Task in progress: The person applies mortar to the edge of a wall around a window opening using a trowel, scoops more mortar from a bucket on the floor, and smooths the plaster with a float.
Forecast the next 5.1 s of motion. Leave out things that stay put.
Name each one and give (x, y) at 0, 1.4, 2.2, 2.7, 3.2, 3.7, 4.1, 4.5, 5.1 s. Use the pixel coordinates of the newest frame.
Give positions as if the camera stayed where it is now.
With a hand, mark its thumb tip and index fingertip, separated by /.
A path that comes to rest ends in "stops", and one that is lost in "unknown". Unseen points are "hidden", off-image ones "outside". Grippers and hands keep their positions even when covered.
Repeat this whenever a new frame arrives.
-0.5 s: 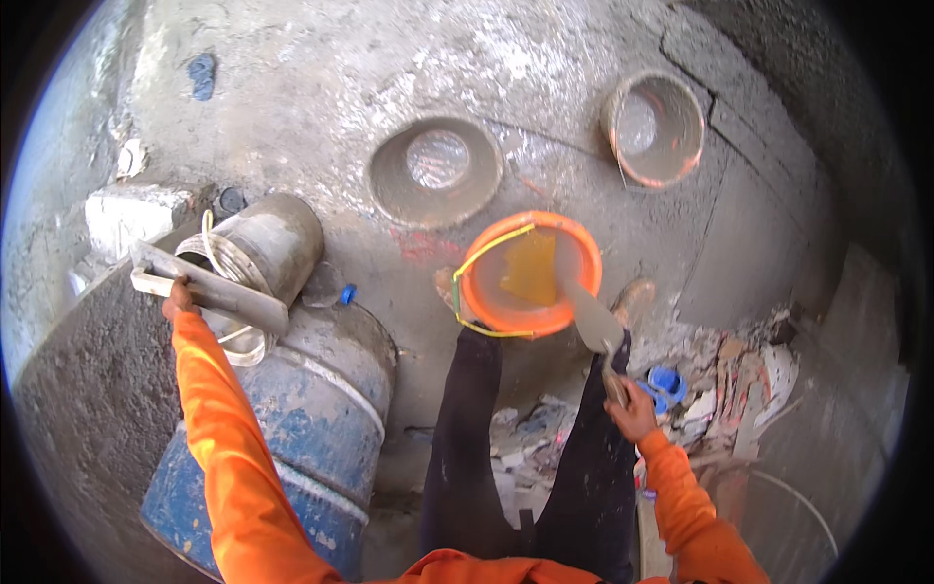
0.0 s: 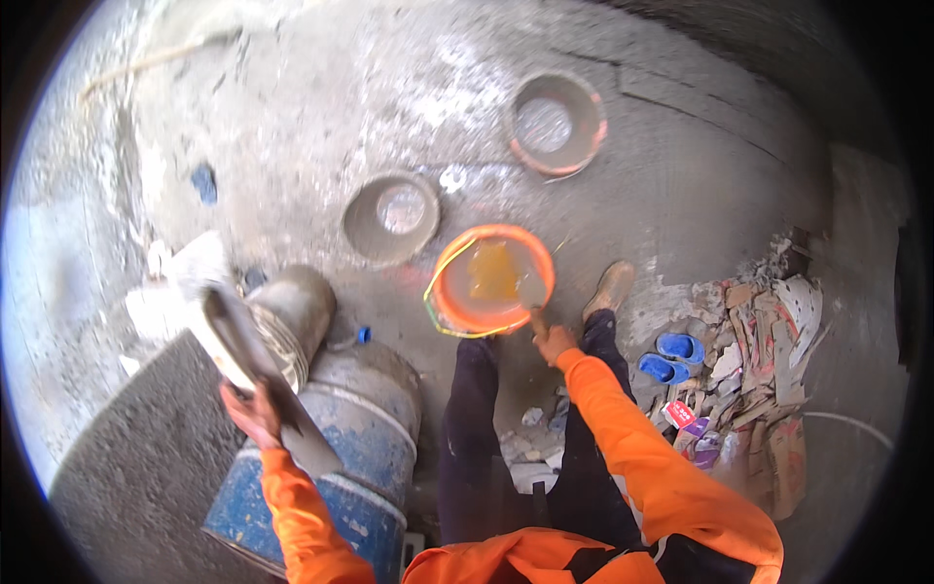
left hand: (260, 380)/(236, 374) (812, 181)/(813, 146) (774, 307)/(770, 301) (769, 364)/(762, 368) (749, 438)/(742, 443) (703, 453)/(694, 457) (719, 375)/(705, 379) (667, 363)/(651, 366) (805, 201)/(789, 185)

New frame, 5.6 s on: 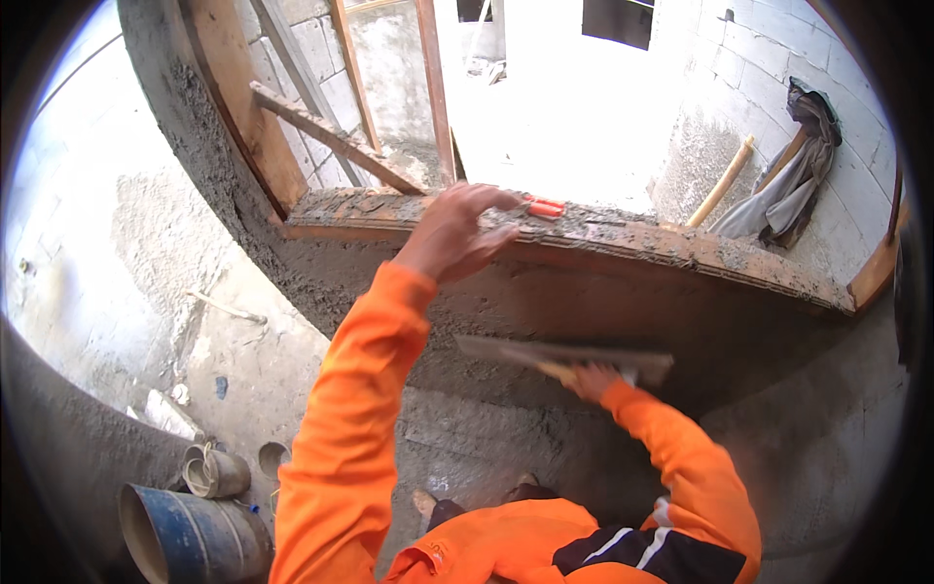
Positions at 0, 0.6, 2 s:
long plastering float with wooden handle: (566, 361) (643, 493) (625, 455)
red utility knife: (537, 206) (504, 108) (387, 225)
left hand: (515, 228)/(513, 205) (511, 119)/(497, 92) (364, 249)/(364, 272)
right hand: (566, 385)/(576, 369) (635, 509)/(646, 510) (629, 476)/(640, 472)

